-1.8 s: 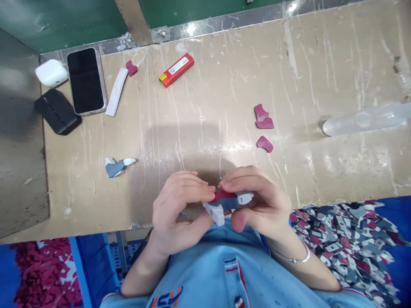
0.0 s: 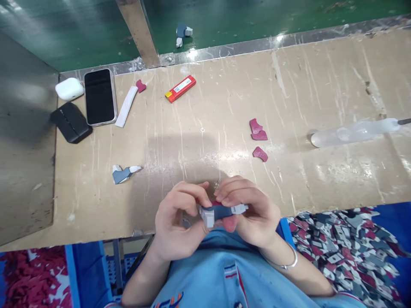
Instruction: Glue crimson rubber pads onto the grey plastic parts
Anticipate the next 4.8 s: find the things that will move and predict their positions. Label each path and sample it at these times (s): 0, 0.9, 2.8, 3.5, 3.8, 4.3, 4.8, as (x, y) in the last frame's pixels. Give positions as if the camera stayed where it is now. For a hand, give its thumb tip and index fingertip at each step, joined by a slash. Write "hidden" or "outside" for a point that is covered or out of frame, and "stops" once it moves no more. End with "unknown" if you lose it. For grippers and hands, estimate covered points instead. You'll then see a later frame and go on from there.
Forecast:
grey plastic part with crimson pad: (222, 211) (304, 177) (358, 153) stops
grey and white plastic part: hidden hidden hidden (211, 196) (208, 187) stops
translucent glue bottle: (352, 133) (352, 133) (352, 133) (352, 133) (332, 139) (269, 190) (275, 197)
left hand: (225, 219)/(195, 222) (180, 177)/(179, 161) (224, 189)/(233, 173) (220, 198)/(205, 172) (217, 190)/(202, 165) (217, 194)/(208, 166) (215, 195)/(209, 166)
right hand: (223, 227)/(219, 209) (305, 180)/(324, 174) unknown

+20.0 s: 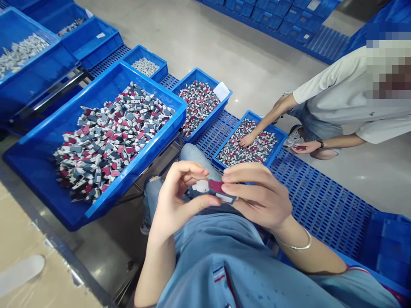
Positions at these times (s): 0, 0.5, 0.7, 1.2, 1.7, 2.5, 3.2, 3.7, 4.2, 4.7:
grey plastic part with crimson pad: (215, 189) (218, 191) (219, 191) (221, 188) (213, 175) (214, 175) (214, 174) (210, 179) (210, 182) (214, 179)
left hand: (226, 208)/(207, 175) (240, 201)/(216, 190) (241, 198)/(215, 190) (238, 196)/(219, 183) (214, 180)/(210, 168) (207, 172)/(206, 172) (211, 173)/(209, 170) (206, 180)/(203, 178) (206, 185)/(204, 183) (208, 184)/(204, 185)
right hand: (225, 193)/(216, 195) (214, 197)/(215, 189) (217, 196)/(215, 189) (220, 190)/(214, 187) (215, 186)/(224, 165) (213, 179)/(214, 169) (211, 178)/(214, 166) (207, 186)/(208, 172) (209, 194)/(206, 173) (220, 187)/(203, 168)

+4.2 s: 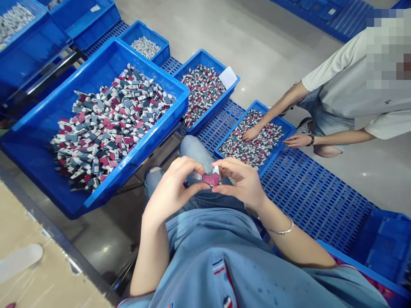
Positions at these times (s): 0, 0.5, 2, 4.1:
grey plastic part with crimson pad: (211, 179) (215, 176) (220, 173) hidden
left hand: (207, 182)/(204, 179) (209, 181)/(205, 181) (217, 175)/(217, 174) (186, 153)/(185, 154)
right hand: (209, 191)/(207, 168) (221, 186)/(204, 163) (215, 162)/(209, 165) unknown

